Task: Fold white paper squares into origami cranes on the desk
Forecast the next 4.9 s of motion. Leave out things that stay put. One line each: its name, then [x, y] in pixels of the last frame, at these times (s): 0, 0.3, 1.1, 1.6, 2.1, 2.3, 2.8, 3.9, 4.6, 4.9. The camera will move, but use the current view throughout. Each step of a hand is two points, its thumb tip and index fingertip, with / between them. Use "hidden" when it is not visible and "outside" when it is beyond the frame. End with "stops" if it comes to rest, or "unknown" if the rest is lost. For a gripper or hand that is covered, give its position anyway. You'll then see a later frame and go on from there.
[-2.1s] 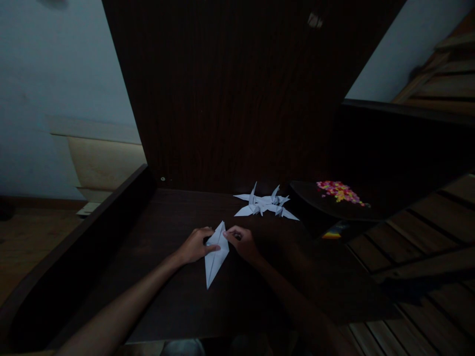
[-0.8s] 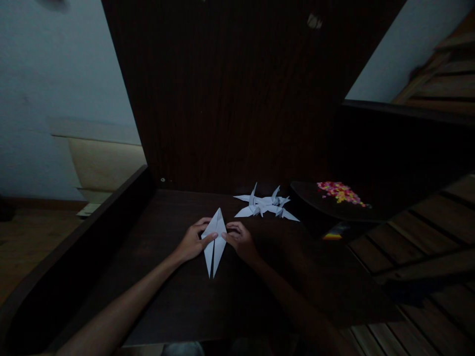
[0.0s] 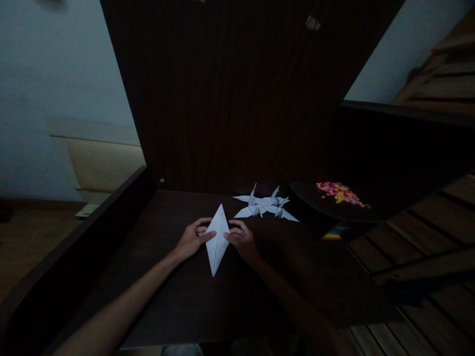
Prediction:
partly folded white paper crane: [217, 238] [219, 240] [217, 267] [215, 266] [219, 235] [219, 235] [221, 242] [214, 245] stops
left hand: [217, 233]/[214, 221] [219, 235]/[215, 223] [221, 269]/[229, 247] [220, 266]/[227, 245] [217, 232]/[213, 221] [216, 231]/[212, 220] [220, 239]/[216, 225] [213, 242]/[215, 229] [215, 242]/[217, 236] [217, 242]/[220, 236]
right hand: [224, 234]/[229, 224] [225, 235]/[228, 228] [229, 232]/[234, 243] [231, 228]/[234, 240] [225, 234]/[227, 240] [227, 230]/[229, 240] [223, 236]/[222, 236] [227, 238]/[226, 229] [218, 246]/[221, 246] [219, 244]/[217, 237]

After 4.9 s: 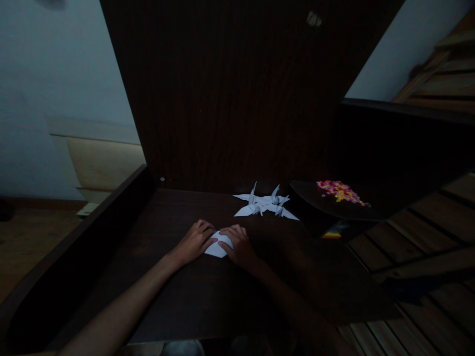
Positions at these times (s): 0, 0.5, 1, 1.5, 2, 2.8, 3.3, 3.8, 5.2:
left hand: [217, 240]/[220, 234] [217, 242]/[220, 234] [217, 241]/[221, 239] [215, 241]/[218, 242] [214, 241]/[216, 241] [215, 249]/[217, 247] [217, 249]/[221, 246] [215, 243]/[221, 244] [219, 256]/[224, 235]
right hand: [219, 243]/[218, 236] [226, 237]/[221, 233] [228, 238]/[221, 241] [224, 255]/[220, 243] [223, 256]/[220, 240] [224, 253]/[220, 244] [224, 249]/[221, 245] [225, 242]/[221, 242] [229, 237]/[224, 239]

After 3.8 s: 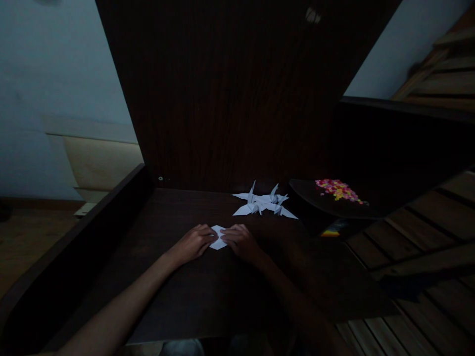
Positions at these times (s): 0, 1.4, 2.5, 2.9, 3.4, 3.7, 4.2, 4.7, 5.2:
partly folded white paper crane: [218, 237] [221, 241] [222, 242] [222, 239] [222, 245] [223, 246] [222, 248] [222, 247] [221, 239]
left hand: [214, 242]/[220, 243] [217, 255]/[223, 234] [222, 239]/[222, 242] [222, 242]/[220, 240] [224, 244]/[223, 246] [219, 231]/[216, 247] [225, 245]/[222, 248] [224, 245]/[221, 248] [223, 238]/[223, 237]
right hand: [224, 241]/[220, 241] [227, 236]/[223, 238] [225, 233]/[227, 232] [223, 233]/[224, 235] [223, 236]/[224, 233] [225, 236]/[225, 232] [222, 235]/[224, 236] [224, 231]/[225, 235] [223, 234]/[228, 238]

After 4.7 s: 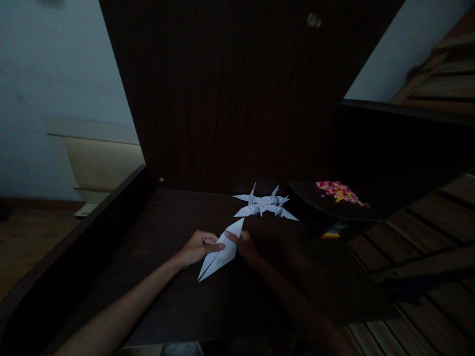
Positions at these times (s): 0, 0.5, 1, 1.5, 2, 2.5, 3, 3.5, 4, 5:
partly folded white paper crane: [223, 248] [221, 241] [218, 239] [218, 240] [217, 243] [220, 250] [218, 241] [216, 237] [221, 241] [221, 241]
left hand: [225, 247]/[222, 249] [223, 240]/[224, 238] [221, 235]/[222, 234] [221, 236]/[220, 235] [223, 238]/[224, 239] [227, 249]/[230, 248] [223, 237]/[222, 237] [220, 233]/[219, 233] [222, 236]/[224, 242] [220, 234]/[217, 229]
right hand: [225, 232]/[226, 237] [224, 236]/[228, 240] [229, 229]/[227, 239] [227, 231]/[226, 240] [223, 238]/[224, 245] [223, 234]/[228, 249] [221, 240]/[229, 252] [224, 237]/[230, 254] [226, 233]/[229, 236] [226, 232]/[230, 230]

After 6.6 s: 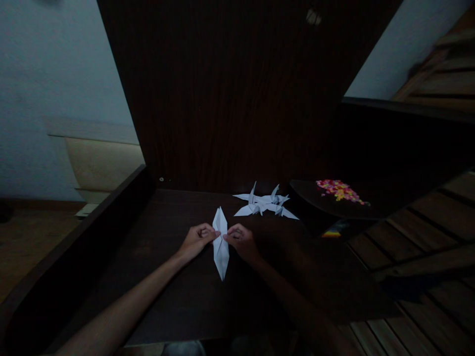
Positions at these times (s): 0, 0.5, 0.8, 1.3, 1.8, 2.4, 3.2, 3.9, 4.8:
left hand: [221, 233]/[215, 237] [220, 236]/[215, 243] [223, 237]/[219, 245] [222, 236]/[222, 239] [220, 234]/[220, 235] [223, 238]/[221, 231] [219, 232]/[209, 224] [218, 239]/[218, 231] [220, 232]/[212, 227]

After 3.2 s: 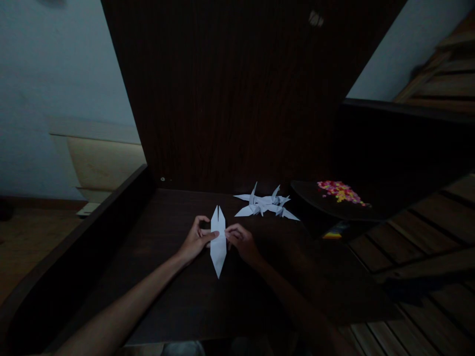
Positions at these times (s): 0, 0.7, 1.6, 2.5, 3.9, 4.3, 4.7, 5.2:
left hand: [220, 232]/[209, 224] [218, 239]/[218, 231] [221, 232]/[212, 227] [222, 236]/[223, 228] [218, 230]/[216, 228] [221, 234]/[219, 227] [219, 230]/[218, 230] [216, 227]/[211, 231]

